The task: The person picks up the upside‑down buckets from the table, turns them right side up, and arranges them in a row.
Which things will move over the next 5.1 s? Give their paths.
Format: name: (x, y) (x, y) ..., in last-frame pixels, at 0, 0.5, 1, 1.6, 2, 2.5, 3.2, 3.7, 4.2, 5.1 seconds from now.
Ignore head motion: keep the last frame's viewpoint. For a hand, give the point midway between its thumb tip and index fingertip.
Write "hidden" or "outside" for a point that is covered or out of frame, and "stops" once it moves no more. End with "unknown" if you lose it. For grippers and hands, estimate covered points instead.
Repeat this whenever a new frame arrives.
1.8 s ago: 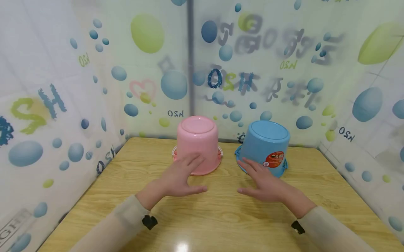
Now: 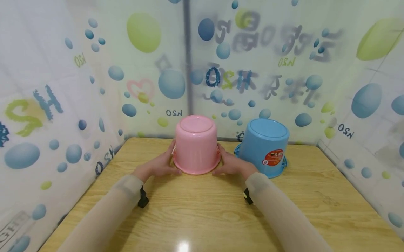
pink plastic bucket: (196, 145) (196, 144) (195, 142) (194, 137) (194, 130) (195, 125) (195, 126) (195, 133) (195, 135) (194, 143)
left hand: (175, 153) (174, 152) (173, 152) (170, 148) (170, 145) (171, 144) (169, 139) (168, 138) (170, 139) (168, 135)
right hand: (211, 156) (210, 154) (210, 153) (210, 149) (209, 146) (211, 145) (213, 140) (216, 137) (214, 138) (217, 134)

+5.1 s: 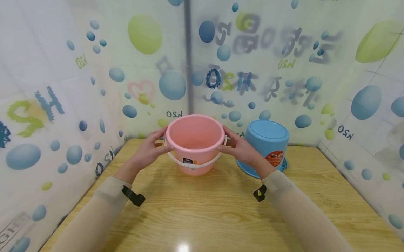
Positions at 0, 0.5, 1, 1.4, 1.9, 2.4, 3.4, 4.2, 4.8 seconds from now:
left hand: (168, 136) (168, 134) (168, 131) (167, 129) (163, 128) (159, 130) (213, 161) (239, 161) (241, 155)
right hand: (217, 135) (215, 131) (213, 126) (213, 124) (214, 124) (219, 136) (251, 162) (285, 163) (277, 165)

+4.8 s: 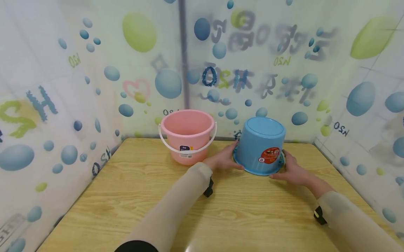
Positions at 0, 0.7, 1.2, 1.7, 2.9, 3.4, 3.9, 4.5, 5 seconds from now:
blue plastic bucket: (260, 146) (261, 145) (261, 141) (260, 139) (259, 129) (259, 133) (260, 140) (259, 140) (259, 144)
left hand: (238, 153) (238, 151) (237, 147) (236, 146) (233, 138) (233, 135) (233, 133) stops
right hand: (273, 162) (274, 158) (274, 155) (274, 154) (280, 142) (281, 141) (279, 142) (284, 141) (284, 138)

